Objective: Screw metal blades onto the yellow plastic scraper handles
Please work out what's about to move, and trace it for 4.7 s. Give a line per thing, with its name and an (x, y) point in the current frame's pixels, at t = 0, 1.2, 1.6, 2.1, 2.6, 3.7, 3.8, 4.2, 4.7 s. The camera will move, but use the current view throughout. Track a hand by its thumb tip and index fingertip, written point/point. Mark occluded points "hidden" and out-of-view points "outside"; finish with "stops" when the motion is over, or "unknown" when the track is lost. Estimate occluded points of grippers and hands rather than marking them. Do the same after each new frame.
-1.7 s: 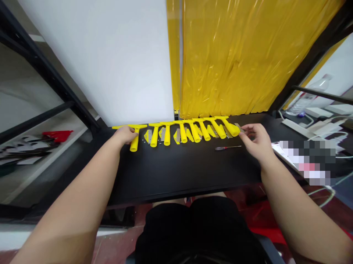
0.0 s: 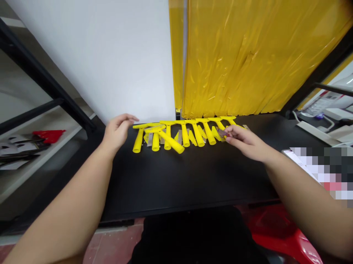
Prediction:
yellow scraper with fitted blade: (165, 137) (191, 105) (240, 100) (235, 99) (220, 112) (182, 177) stops
small red-handled screwdriver: (226, 133) (204, 121) (244, 106) (237, 110) (226, 117) (170, 151) (169, 151) (168, 150) (159, 153)
yellow plastic scraper handle: (139, 139) (139, 141) (140, 135) (139, 140) (137, 145) (136, 146) (136, 146) (136, 146) (137, 142)
left hand: (133, 121)/(139, 121) (148, 131)/(147, 124) (159, 139)/(159, 131) (156, 140)/(158, 132) (156, 136)/(155, 127) (158, 137)/(158, 131) (157, 137)/(157, 131) (157, 136)/(157, 131) (145, 133)/(146, 128)
right hand: (226, 138)/(224, 137) (196, 125)/(199, 112) (224, 106)/(231, 110) (219, 110)/(223, 111) (208, 122)/(211, 121) (172, 150)/(168, 146) (172, 149)/(168, 146) (171, 149)/(167, 144) (162, 152)/(153, 146)

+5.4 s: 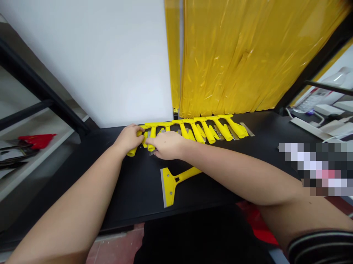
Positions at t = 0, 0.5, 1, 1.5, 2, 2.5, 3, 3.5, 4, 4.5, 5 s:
yellow scraper with fitted blade: (181, 177) (183, 177) (186, 176) (186, 176) (186, 176) (186, 176) (186, 176) (186, 176) (195, 171) (183, 153) (186, 160)
small red-handled screwdriver: (153, 153) (191, 168) (199, 142) (198, 142) (198, 142) (197, 140) (199, 140) (213, 115) (219, 119) (215, 125) (208, 134)
yellow plastic scraper handle: (135, 145) (137, 143) (149, 145) stops
left hand: (142, 137)/(145, 132) (144, 131)/(145, 128) (166, 142)/(168, 135) (167, 145)/(169, 136) (167, 145)/(169, 136) (167, 145)/(169, 135) (166, 145)/(169, 135) (193, 169)/(195, 160) (199, 176)/(202, 170) (186, 159)/(183, 150) (172, 158)/(180, 149)
right hand: (156, 151)/(148, 145) (200, 180)/(199, 171) (201, 144)/(200, 140) (202, 143)/(197, 137) (202, 141)/(198, 139) (200, 140)/(196, 137) (202, 142)/(199, 135) (209, 121)/(211, 123) (215, 115)/(215, 121) (213, 122)/(215, 110) (204, 137)/(209, 124)

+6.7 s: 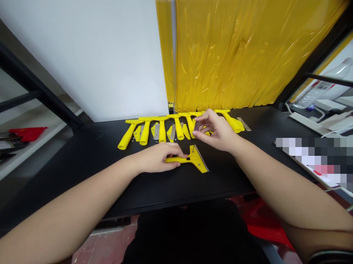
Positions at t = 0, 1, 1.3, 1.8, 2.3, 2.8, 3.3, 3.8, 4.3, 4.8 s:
small red-handled screwdriver: (196, 132) (197, 134) (197, 132) (197, 132) (195, 135) (196, 136) (190, 132) (196, 125) (201, 118) (207, 112)
left hand: (179, 164)/(186, 162) (181, 164)/(186, 160) (180, 163)/(187, 158) (173, 144)/(175, 141) (167, 146)/(161, 127) (165, 141)/(160, 127) (150, 131)/(150, 126) (148, 132)/(149, 129) (149, 130)/(149, 129) (158, 133)/(161, 133)
right hand: (193, 134)/(194, 124) (195, 123)/(198, 123) (196, 117)/(195, 127) (196, 118)/(196, 131) (195, 123)/(198, 131) (195, 126)/(197, 134) (174, 138)/(174, 134) (164, 142)/(159, 141) (164, 143)/(156, 137) (205, 112)/(204, 112)

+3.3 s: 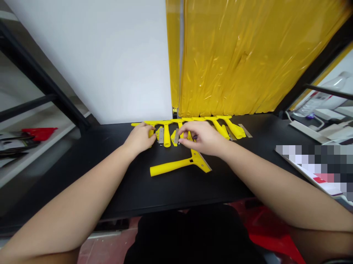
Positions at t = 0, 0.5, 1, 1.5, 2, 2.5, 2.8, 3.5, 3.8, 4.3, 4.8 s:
small red-handled screwdriver: (194, 136) (200, 130) (205, 124) (210, 118) (206, 140) (204, 150) (203, 150) (200, 155) (199, 151) (199, 150) (202, 150)
left hand: (155, 134)/(154, 130) (153, 135)/(154, 132) (154, 134)/(154, 132) (164, 137)/(166, 137) (179, 165)/(187, 161) (177, 164)/(180, 162) (176, 164)/(176, 163) (176, 164)/(174, 162) (176, 163)/(173, 162) (175, 164)/(175, 162) (178, 166)/(170, 161)
right hand: (179, 142)/(179, 138) (168, 145)/(163, 144) (169, 146)/(161, 140) (209, 118)/(207, 119) (205, 137)/(204, 135) (202, 152)/(202, 147) (201, 158)/(207, 148) (202, 155)/(198, 151) (198, 138)/(199, 142) (199, 140)/(198, 147) (200, 139)/(204, 155)

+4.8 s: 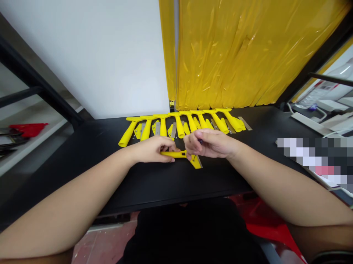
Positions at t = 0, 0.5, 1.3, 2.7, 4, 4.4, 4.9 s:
small red-handled screwdriver: (199, 144) (201, 144) (197, 127) (193, 132) (192, 132) (195, 130) (194, 136)
right hand: (195, 132)/(200, 149) (197, 130)/(195, 147) (197, 112)/(200, 121) (194, 117)/(200, 123) (191, 120)/(198, 124) (196, 114)/(193, 124) (196, 113)/(197, 122)

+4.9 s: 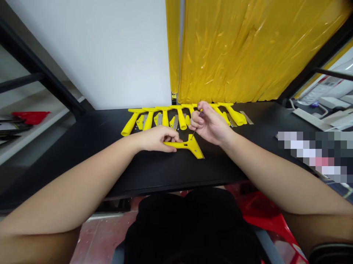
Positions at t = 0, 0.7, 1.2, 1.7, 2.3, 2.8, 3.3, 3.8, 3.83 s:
right hand: (200, 101)/(200, 111) (198, 103)/(197, 115) (198, 105)/(192, 113) (197, 104)/(199, 117) (198, 101)/(195, 115) (196, 104)/(196, 116) (194, 108)/(196, 116) (196, 104)/(195, 122) (197, 102)/(194, 121)

